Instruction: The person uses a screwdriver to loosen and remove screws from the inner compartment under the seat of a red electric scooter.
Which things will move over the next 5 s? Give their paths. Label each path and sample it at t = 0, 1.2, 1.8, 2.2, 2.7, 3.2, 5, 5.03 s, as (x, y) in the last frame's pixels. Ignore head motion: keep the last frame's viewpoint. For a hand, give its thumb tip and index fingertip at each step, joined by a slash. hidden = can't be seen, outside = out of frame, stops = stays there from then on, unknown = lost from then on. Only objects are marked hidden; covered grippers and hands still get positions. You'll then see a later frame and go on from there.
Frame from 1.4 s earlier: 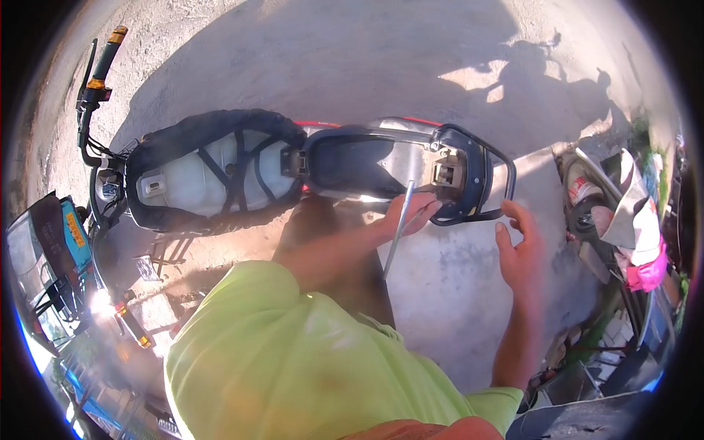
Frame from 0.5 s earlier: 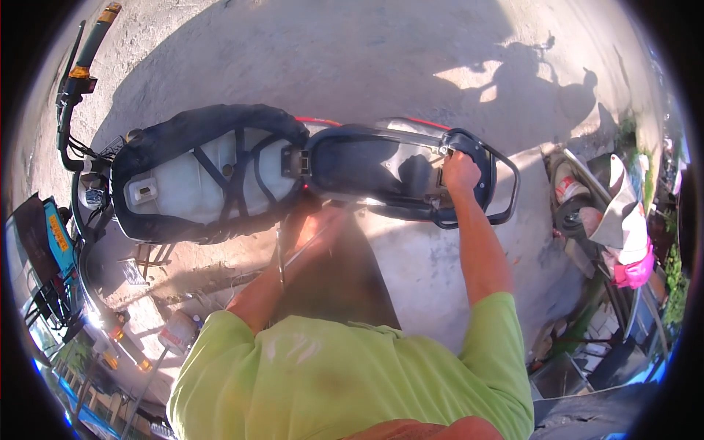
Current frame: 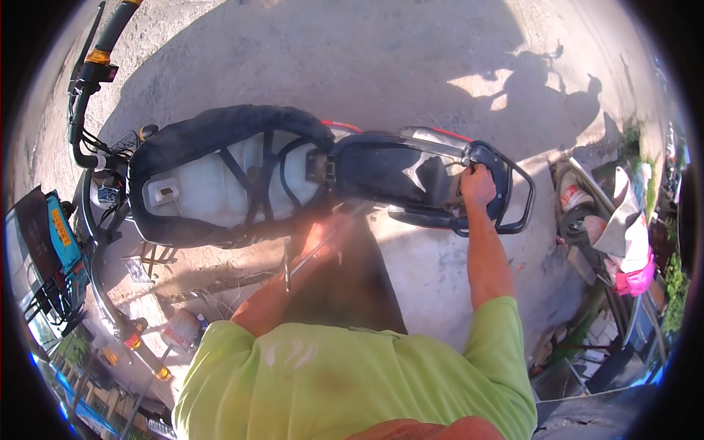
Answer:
metal T-handle socket wrench: (317, 246) (255, 326) (271, 356) (281, 324) (271, 312) (271, 312) hidden hidden
yellow-handled screwdriver: hidden hidden hidden (305, 312) (305, 312) (308, 312) (384, 242) (405, 230)
left hand: (346, 225)/(349, 221) (264, 293)/(276, 286) (273, 354)/(277, 346) (289, 312)/(295, 311) (303, 311)/(304, 314) (309, 307)/(312, 308) (321, 287)/(326, 263) (314, 280)/(319, 258)
right hand: (470, 169)/(475, 169) (413, 152)/(417, 149) (299, 235)/(304, 233) (303, 244)/(308, 245) (323, 257)/(327, 261) (345, 281)/(356, 277) (398, 261)/(398, 252) (421, 257)/(422, 247)

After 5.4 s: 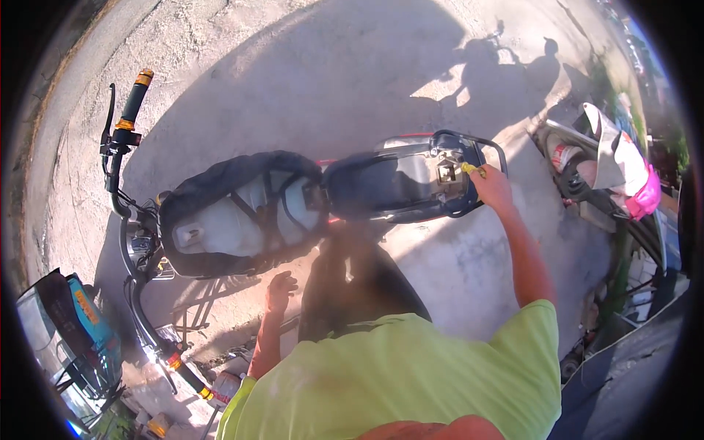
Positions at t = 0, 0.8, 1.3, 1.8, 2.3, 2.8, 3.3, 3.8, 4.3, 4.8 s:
yellow-handled screwdriver: (469, 168) (464, 163) (461, 156) (457, 156) (458, 155) (456, 156) (459, 157) stops
left hand: (289, 280)/(289, 274) (288, 287)/(288, 282) (290, 289)/(290, 284) (290, 290)/(288, 285) (288, 287)/(287, 282) (287, 288)/(287, 284) stops
right hand: (473, 174)/(480, 174) (470, 164)/(478, 165) (466, 156)/(473, 154) (461, 152)/(463, 146) (463, 154)/(466, 150) (462, 154)/(466, 148) (466, 156)/(469, 150) (461, 156)/(462, 142) (460, 159)/(462, 145) (467, 166)/(465, 157)

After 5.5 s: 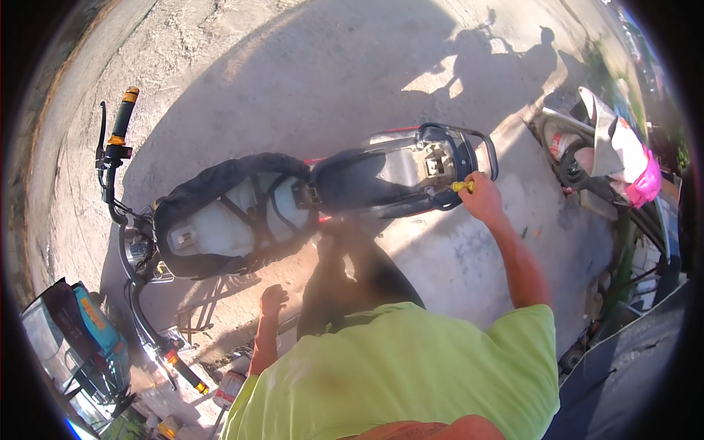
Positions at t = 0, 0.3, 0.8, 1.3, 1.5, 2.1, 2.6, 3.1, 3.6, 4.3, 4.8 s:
yellow-handled screwdriver: (459, 186) (456, 183) (456, 178) (454, 183) (456, 181) (355, 179) (355, 179) (356, 187) (392, 178) (447, 181) (449, 177)
left hand: (279, 288)/(279, 285) (275, 286)/(275, 283) (279, 286)/(278, 283) (281, 285)/(282, 282) (279, 285)/(280, 283) (308, 257)/(306, 249) (348, 192)/(349, 177) (344, 185)/(345, 178) (388, 183)/(388, 166) (438, 185)/(447, 174) (440, 182)/(448, 172)
right hand: (463, 188)/(470, 182) (460, 186)/(466, 180) (458, 177)/(464, 171) (458, 184)/(463, 178) (462, 183)/(464, 175) (457, 185)/(458, 176) (475, 152)/(486, 145) (478, 152)/(480, 150) stops

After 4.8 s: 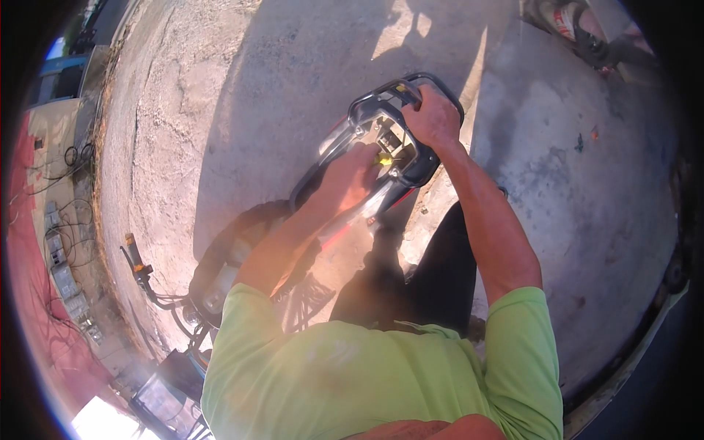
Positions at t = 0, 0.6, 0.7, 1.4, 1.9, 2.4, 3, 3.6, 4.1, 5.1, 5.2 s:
yellow-handled screwdriver: (384, 158) (392, 156) (393, 155) hidden hidden hidden (422, 163) (421, 161) (426, 153) (408, 161) (406, 163)
left hand: (376, 170)/(380, 153) (409, 165)/(405, 146) (403, 163)/(403, 142) (431, 164)/(429, 154) (432, 160)/(428, 149) (425, 154)/(425, 146) (432, 163)/(426, 155) (432, 154)/(424, 147) (433, 155)/(425, 144) (382, 206)/(376, 197) (375, 214)/(371, 206)
right hand: (410, 105)/(419, 100) (399, 108)/(413, 86) (396, 117)/(412, 92) (409, 172)/(403, 157) (402, 175)/(398, 155) (407, 183)/(402, 161) (423, 172)/(414, 159) (413, 175)/(399, 157) (423, 166)/(423, 151) (415, 162)/(405, 153) (409, 165)/(400, 156)

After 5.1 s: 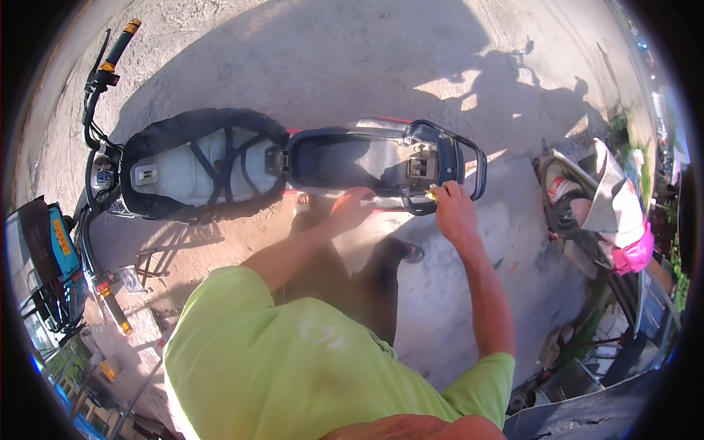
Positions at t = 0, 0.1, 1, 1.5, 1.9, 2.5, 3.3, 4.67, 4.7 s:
yellow-handled screwdriver: (433, 195) (434, 196) (435, 183) (336, 181) (329, 185) (329, 185) (327, 185) (313, 174) (313, 174)
left hand: (374, 205)/(371, 195) (363, 206)/(360, 198) (314, 217)/(313, 213) (273, 241)/(271, 238) (233, 253)/(233, 250) (237, 248)/(236, 245) stops
right hand: (440, 201)/(439, 190) (437, 200)/(436, 189) (441, 191)/(445, 183) (339, 186)/(349, 178) (329, 189)/(338, 184) (329, 189)/(338, 185) (327, 189)/(336, 184) (317, 177)/(323, 166) (316, 176)/(322, 165)

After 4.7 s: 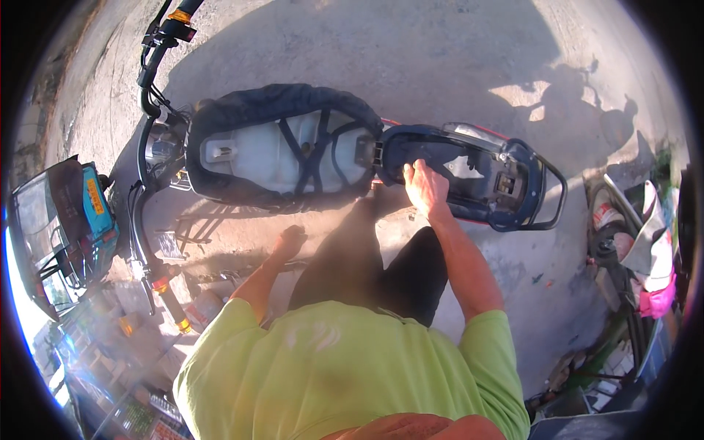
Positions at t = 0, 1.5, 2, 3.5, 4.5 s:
yellow-handled screwdriver: (405, 173) (411, 175) (423, 175) (418, 156) (418, 155)
right hand: (408, 176)/(416, 165) (417, 185)/(422, 169) (427, 182)/(432, 171) (418, 160)/(430, 154) (418, 160)/(429, 155)

